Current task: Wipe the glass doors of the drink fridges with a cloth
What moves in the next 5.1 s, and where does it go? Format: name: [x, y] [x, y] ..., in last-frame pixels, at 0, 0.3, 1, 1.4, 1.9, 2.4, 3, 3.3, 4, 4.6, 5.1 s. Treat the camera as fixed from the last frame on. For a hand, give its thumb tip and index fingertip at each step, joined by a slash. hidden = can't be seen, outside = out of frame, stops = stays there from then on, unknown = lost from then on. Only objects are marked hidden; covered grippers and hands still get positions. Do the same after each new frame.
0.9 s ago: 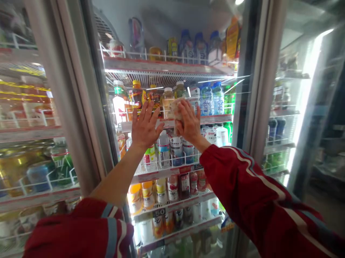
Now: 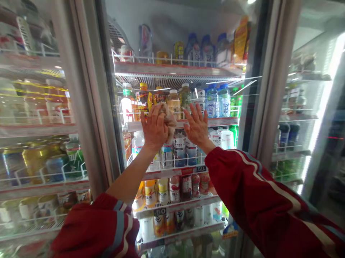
crumpled off-white cloth: [163, 118] [162, 115] [150, 119] [162, 124] [157, 126] [147, 126] [132, 125] [157, 136] [153, 139] [146, 140] [142, 137]
left hand: [165, 123]/[169, 112] [172, 126]/[170, 114] [158, 128]/[159, 117] [169, 135]/[172, 125] [166, 135]/[166, 125] [159, 134]/[156, 123] [145, 132]/[141, 120] [166, 142]/[166, 132] [161, 148]/[162, 139] [155, 145]/[155, 136] [149, 145]/[150, 135]

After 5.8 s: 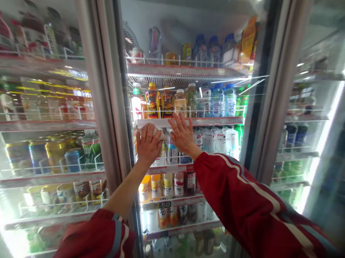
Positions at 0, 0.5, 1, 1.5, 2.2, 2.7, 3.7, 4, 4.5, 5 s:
crumpled off-white cloth: [153, 134] [150, 134] [145, 137] [157, 139] [162, 138] [187, 139] [202, 132] [192, 134] [208, 134] [220, 131]
left hand: [161, 140]/[161, 132] [160, 141]/[159, 132] [156, 144]/[154, 134] [162, 144]/[162, 134] [167, 139]/[166, 129] [191, 148]/[194, 140] [204, 136]/[205, 123] [188, 144]/[188, 129] [182, 142]/[185, 130] [198, 141]/[201, 129]
right hand: [171, 133]/[168, 121] [169, 134]/[168, 120] [177, 138]/[176, 126] [178, 139]/[175, 126] [194, 138]/[191, 126] unknown

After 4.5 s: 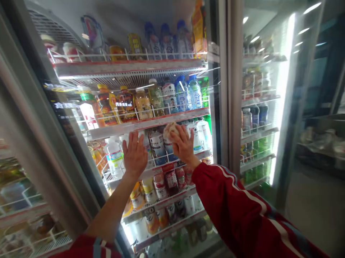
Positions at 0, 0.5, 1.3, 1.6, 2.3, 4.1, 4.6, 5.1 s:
crumpled off-white cloth: [172, 133] [184, 128] [193, 127] [206, 121] [214, 111] [184, 113] [185, 114] [176, 117]
left hand: [144, 147]/[143, 135] [163, 143]/[161, 131] [175, 137]/[173, 124] [182, 137]/[183, 125] [182, 137]/[182, 126] unknown
right hand: [173, 142]/[170, 134] [182, 136]/[178, 128] [192, 135]/[188, 127] [200, 131]/[198, 122] [208, 120]/[209, 108] [182, 123]/[180, 110] [182, 124]/[180, 111] [174, 127]/[171, 114]

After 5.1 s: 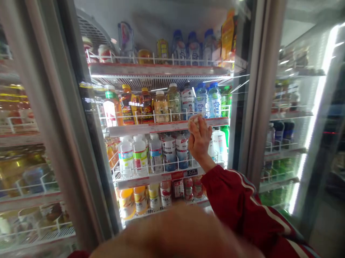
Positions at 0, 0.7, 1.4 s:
crumpled off-white cloth: [196, 123] [196, 122] [163, 131]
left hand: [169, 169]/[160, 161] [160, 147]/[156, 132] [141, 151]/[133, 136]
right hand: [192, 133]/[191, 119] [190, 133]/[188, 119] [160, 143]/[156, 132]

